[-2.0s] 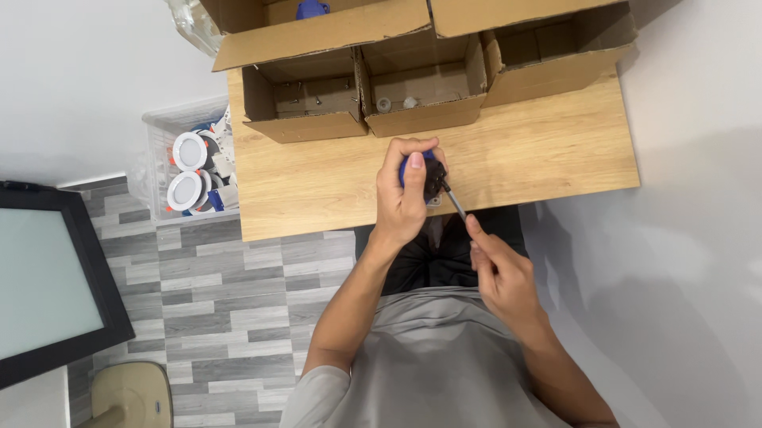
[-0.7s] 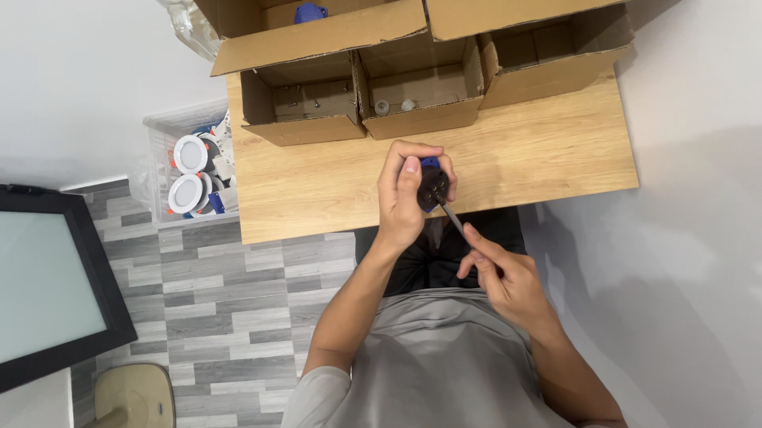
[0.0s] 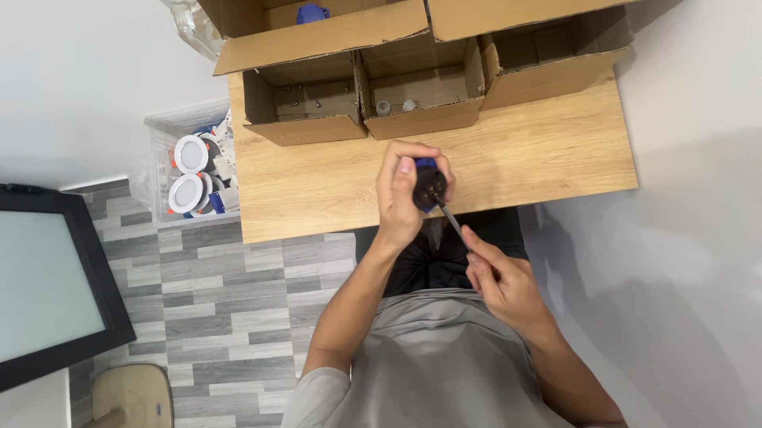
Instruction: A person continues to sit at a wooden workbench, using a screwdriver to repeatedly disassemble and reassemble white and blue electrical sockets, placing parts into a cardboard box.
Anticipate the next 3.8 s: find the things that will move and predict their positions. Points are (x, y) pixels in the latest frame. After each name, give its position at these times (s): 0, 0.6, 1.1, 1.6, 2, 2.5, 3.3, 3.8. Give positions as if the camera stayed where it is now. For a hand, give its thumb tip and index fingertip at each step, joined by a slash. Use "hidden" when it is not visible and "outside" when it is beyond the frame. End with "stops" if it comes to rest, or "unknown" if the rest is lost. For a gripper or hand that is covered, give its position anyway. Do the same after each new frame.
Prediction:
orange-handled screwdriver: (469, 246) (466, 246) (456, 246) (523, 202) (517, 160) (485, 143) (497, 141) (497, 141)
blue socket cover with black insert: (427, 184) (429, 186) (419, 182) (243, 119) (159, 93) outside outside outside
left hand: (406, 161)/(438, 156) (407, 162)/(437, 157) (394, 162)/(424, 154) (170, 117)/(220, 62) outside outside outside outside
right hand: (474, 257)/(462, 229) (474, 256)/(458, 233) (461, 253)/(446, 229) (523, 212)/(518, 172) (513, 162)/(490, 154) (479, 151)/(470, 129) outside (474, 1)/outside

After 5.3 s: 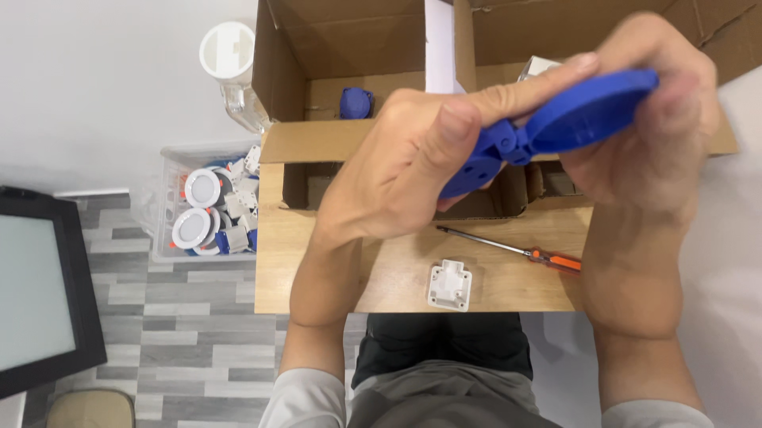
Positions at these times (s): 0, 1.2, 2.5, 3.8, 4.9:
blue socket cover with black insert: (518, 137) (524, 162) (523, 137) (541, 103) (544, 111)
left hand: (455, 109)/(579, 71) (506, 147)/(569, 23) (524, 147)/(573, 11) (526, 155)/(541, 58) (515, 151)/(559, 85)
right hand: (684, 87)/(596, 89) (493, 231)/(619, 155) (493, 191)/(581, 127) (597, 149)/(598, 37) (563, 140)/(594, 53)

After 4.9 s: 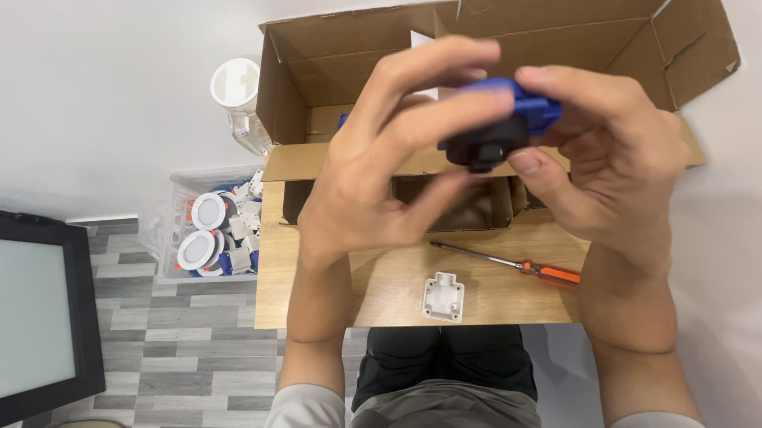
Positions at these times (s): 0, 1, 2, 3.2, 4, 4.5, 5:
blue socket cover with black insert: (498, 121) (477, 123) (469, 116) (318, 69) (337, 108) (357, 128) (357, 128)
white socket housing: (443, 297) (443, 297) (443, 297) (443, 297) (461, 257) (472, 233) (509, 145)
left hand: (473, 153)/(498, 97) (497, 161)/(485, 57) (482, 145)/(484, 65) (325, 71)/(331, 24) (351, 133)/(334, 74) (438, 148)/(424, 77) (520, 198)/(523, 86)
right hand: (521, 147)/(539, 74) (517, 136)/(529, 131) (511, 132)/(499, 127) (442, 350)/(422, 294) (437, 304)/(431, 298) (496, 267)/(466, 224) (489, 196)/(560, 119)

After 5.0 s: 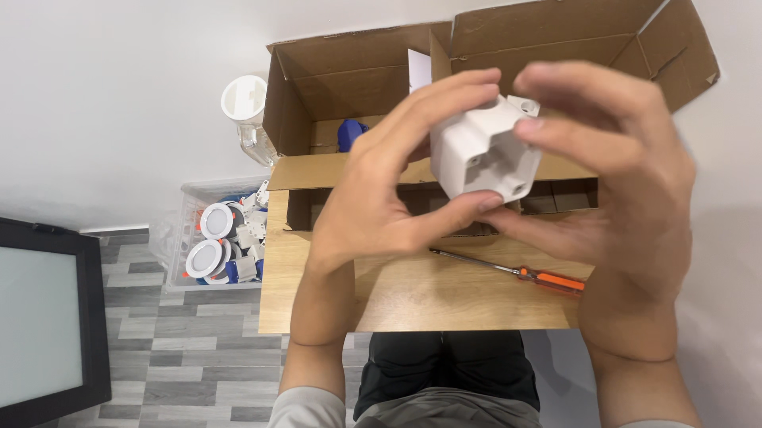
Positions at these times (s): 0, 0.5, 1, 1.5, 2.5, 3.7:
white socket housing: (486, 149) (488, 141) (505, 113) (491, 104) (478, 119) (474, 141)
left hand: (499, 197)/(496, 97) (497, 201)/(480, 141) (482, 210)/(452, 78) (478, 155)/(457, 72) (455, 195)/(443, 68) (491, 204)/(459, 79)
right hand: (473, 197)/(529, 126) (544, 162)/(522, 67) (502, 172)/(560, 90) (520, 170)/(515, 184) (468, 166)/(518, 87) (475, 179)/(495, 129)

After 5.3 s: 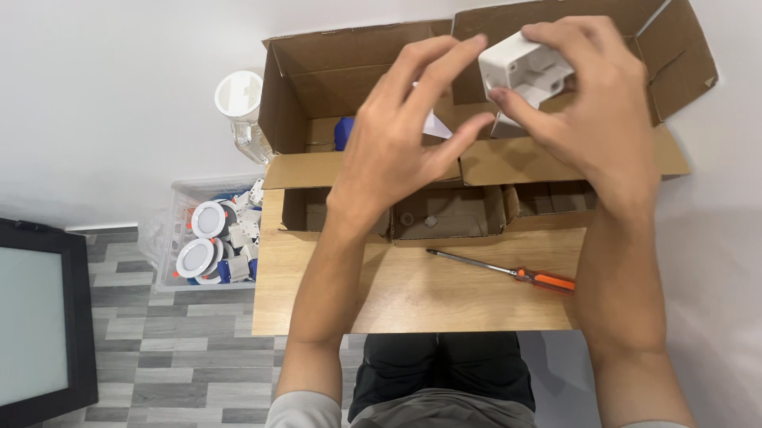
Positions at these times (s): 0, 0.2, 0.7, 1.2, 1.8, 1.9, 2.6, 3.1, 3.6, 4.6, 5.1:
white socket housing: (525, 68) (503, 92) (476, 127) (476, 127) (476, 127) (476, 127) (476, 127) (476, 127) (476, 127) hidden hidden
assembled white and blue socket: hidden hidden hidden hidden hidden hidden (219, 262) (248, 309) (427, 312) (433, 290) (438, 291)
small white threaded cap: hidden hidden hidden hidden hidden hidden hidden hidden (431, 309) (426, 294) hidden
left hand: (489, 107)/(476, 48) (482, 107)/(474, 68) (401, 165)/(369, 131) (191, 248)/(183, 244) (247, 265)/(223, 256) (245, 266)/(223, 256) (234, 263)/(204, 256) (268, 323)/(221, 299) (432, 342)/(419, 287) (450, 299)/(431, 282) (439, 291)/(449, 280)
right hand: (497, 91)/(520, 37) (485, 99)/(497, 63) (548, 96)/(562, 45) (495, 343)/(463, 311) (446, 341)/(444, 335) (445, 338)/(444, 331) (450, 338)/(448, 336) (447, 344)/(448, 339) (430, 336)/(445, 288) (434, 303)/(440, 275) (433, 304)/(442, 276)

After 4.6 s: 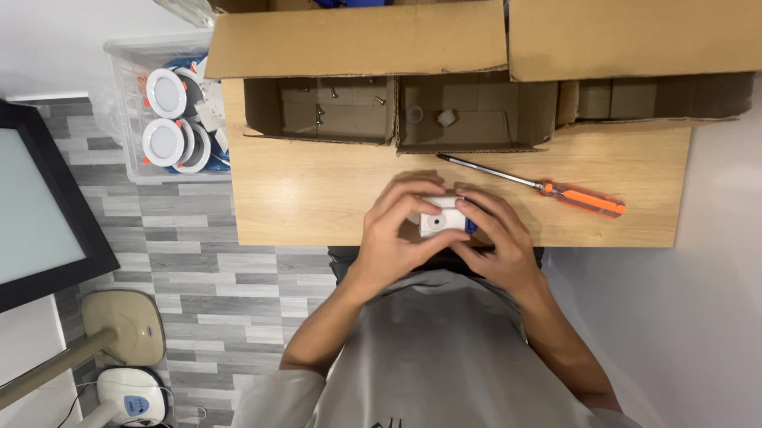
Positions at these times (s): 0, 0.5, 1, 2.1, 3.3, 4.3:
small white threaded cap: (437, 221) hidden hidden hidden (434, 222) (431, 86)
left hand: (466, 233)/(445, 212) (455, 226)/(471, 215) (436, 231)/(462, 229) (442, 227)/(454, 226) (463, 235)/(437, 210) (468, 246)/(456, 223)
right hand: (444, 228)/(456, 198) (443, 229)/(458, 199) (443, 230)/(457, 199) (442, 232)/(459, 200) (441, 232)/(457, 199) (480, 248)/(504, 214)

